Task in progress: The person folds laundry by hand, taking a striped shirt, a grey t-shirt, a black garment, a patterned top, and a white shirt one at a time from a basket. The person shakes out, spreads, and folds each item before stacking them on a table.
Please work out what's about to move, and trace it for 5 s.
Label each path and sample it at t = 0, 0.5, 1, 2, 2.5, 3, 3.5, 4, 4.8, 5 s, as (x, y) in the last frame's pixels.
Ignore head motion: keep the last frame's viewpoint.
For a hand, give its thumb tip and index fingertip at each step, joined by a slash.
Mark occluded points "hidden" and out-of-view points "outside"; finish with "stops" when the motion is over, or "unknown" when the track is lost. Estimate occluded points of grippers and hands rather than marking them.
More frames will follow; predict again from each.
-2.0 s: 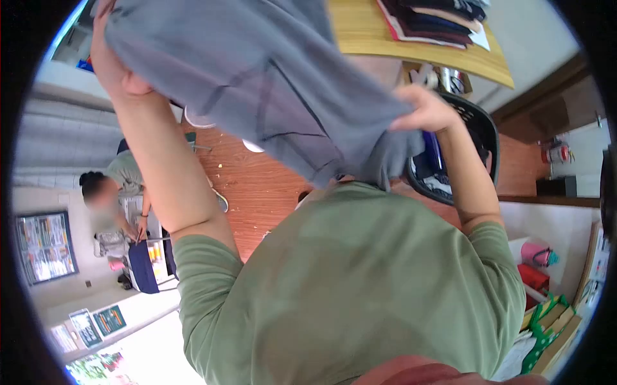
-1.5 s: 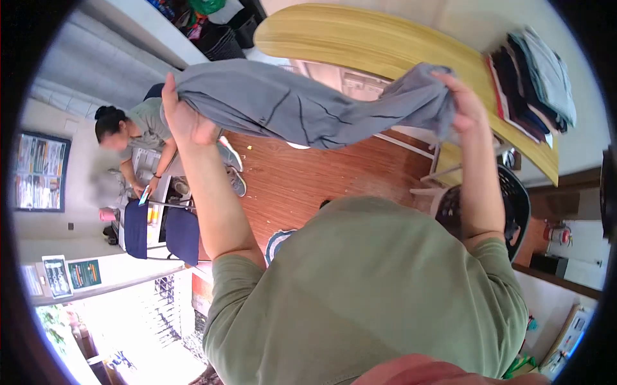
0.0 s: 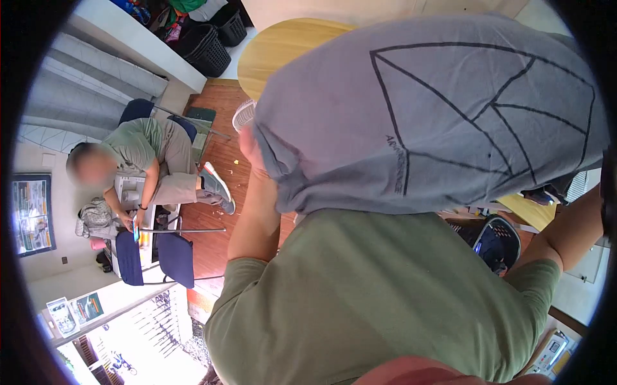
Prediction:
grey printed t-shirt: hidden hidden (421, 64) (422, 45) (408, 1) outside (367, 69) (365, 78) (368, 91) (363, 75)

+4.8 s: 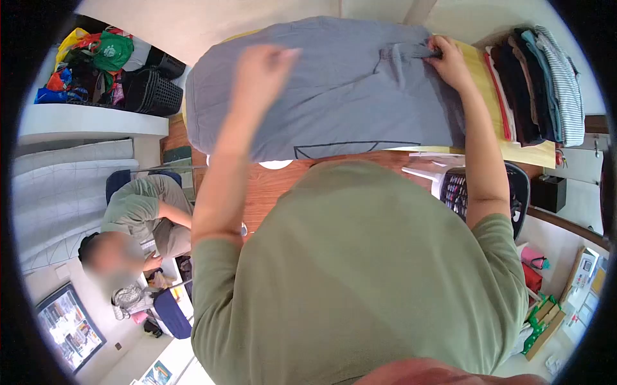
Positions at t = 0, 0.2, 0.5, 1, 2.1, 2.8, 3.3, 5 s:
grey printed t-shirt: (328, 89) (316, 77) (333, 94) (310, 88) (315, 112) (369, 92) (422, 98) (567, 111)
left hand: (297, 55)/(281, 52) (398, 69)/(387, 54) (317, 80)/(320, 54) (199, 52)/(202, 50) (200, 148)/(202, 139) (276, 125)/(261, 125) (411, 93)/(384, 66) (591, 131)/(580, 108)
right hand: (429, 56)/(431, 44) (438, 65)/(437, 53) (467, 92)/(469, 85) (440, 20)/(429, 30) (424, 93)/(424, 78) (369, 117)/(363, 98) (458, 103)/(449, 86) (582, 180)/(584, 169)

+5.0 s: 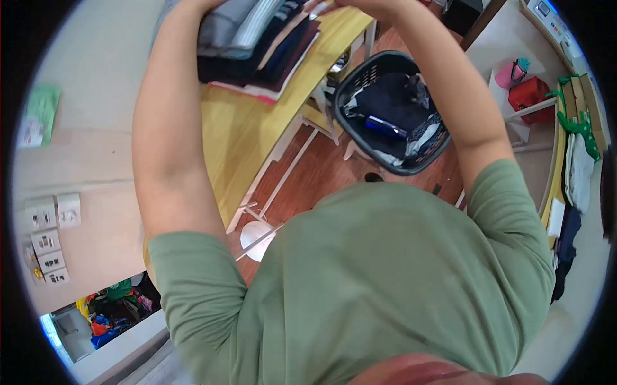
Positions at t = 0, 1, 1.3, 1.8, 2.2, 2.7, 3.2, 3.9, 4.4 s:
grey printed t-shirt: (220, 24) (199, 21) stops
black garment: (388, 101) (402, 110) (382, 116) (298, 241) (265, 323) (280, 349) (217, 340) (218, 308) (190, 303)
blue spray bottle: (384, 126) (405, 93) (406, 97) (403, 107) stops
left hand: outside (377, 114)/(374, 112) (343, 111)/(343, 110) (259, 254)/(242, 234) (250, 316)/(235, 308) (253, 353)/(243, 352) (184, 363)/(179, 358) (152, 324)/(153, 312) (147, 301)/(136, 296)
right hand: outside (411, 106)/(412, 91) (410, 107)/(413, 82) (311, 201)/(302, 203) (281, 308)/(257, 301) (258, 314)/(248, 311) (189, 250)/(183, 245) (136, 240)/(147, 228) (171, 265)/(151, 257)

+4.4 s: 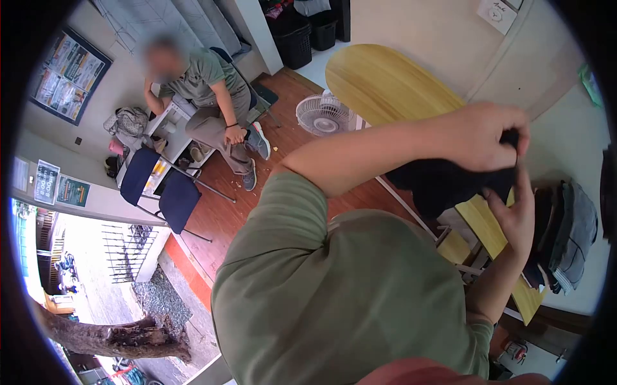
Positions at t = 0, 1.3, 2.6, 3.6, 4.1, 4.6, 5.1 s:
black garment: (453, 181) (484, 169) hidden hidden hidden hidden hidden
left hand: (504, 153)/(515, 144) (485, 154)/(487, 137) unknown
right hand: (497, 186)/(508, 162) (458, 178)/(480, 159) unknown

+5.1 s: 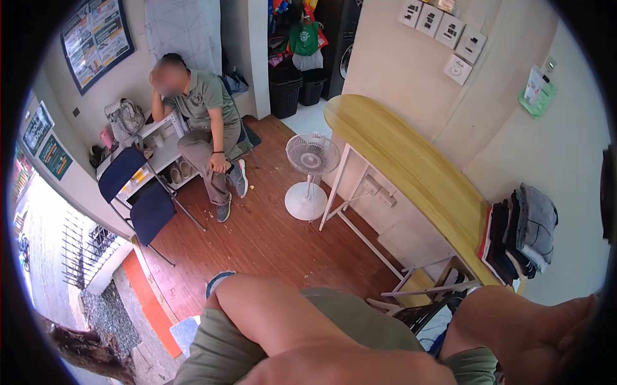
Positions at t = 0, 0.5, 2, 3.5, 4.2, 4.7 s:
navy patterned top with pale inside: (432, 331) (432, 331) (435, 328) (467, 302) (356, 255) (345, 242)
left hand: outside outside (419, 340)/(422, 335) (396, 251)/(407, 238) (341, 217)/(347, 220) (371, 232)/(367, 233)

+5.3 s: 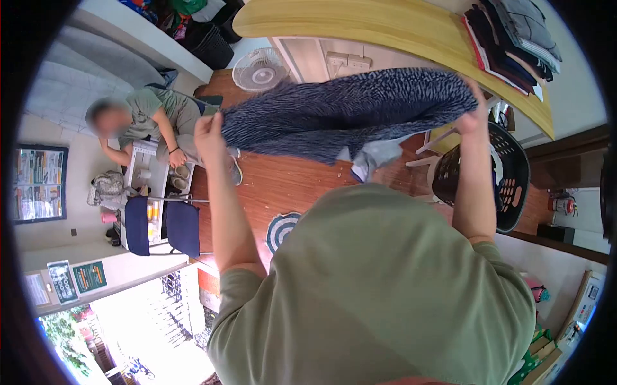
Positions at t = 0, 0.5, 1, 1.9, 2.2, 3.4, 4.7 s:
navy patterned top with pale inside: (347, 116) (346, 136) (399, 82) (332, 111) (374, 158) (415, 95) (400, 122)
left hand: (227, 110)/(226, 113) (399, 100)/(406, 97) (361, 84)/(369, 77) (310, 84)/(315, 70) (304, 159)/(317, 140) (378, 53)/(384, 61) (338, 99)/(339, 94)
right hand: (455, 74)/(439, 69) (355, 92)/(353, 91) (406, 104)/(423, 87) (412, 116)/(409, 116) (417, 136)/(418, 139) (467, 22)/(472, 21) (458, 98)/(442, 69)

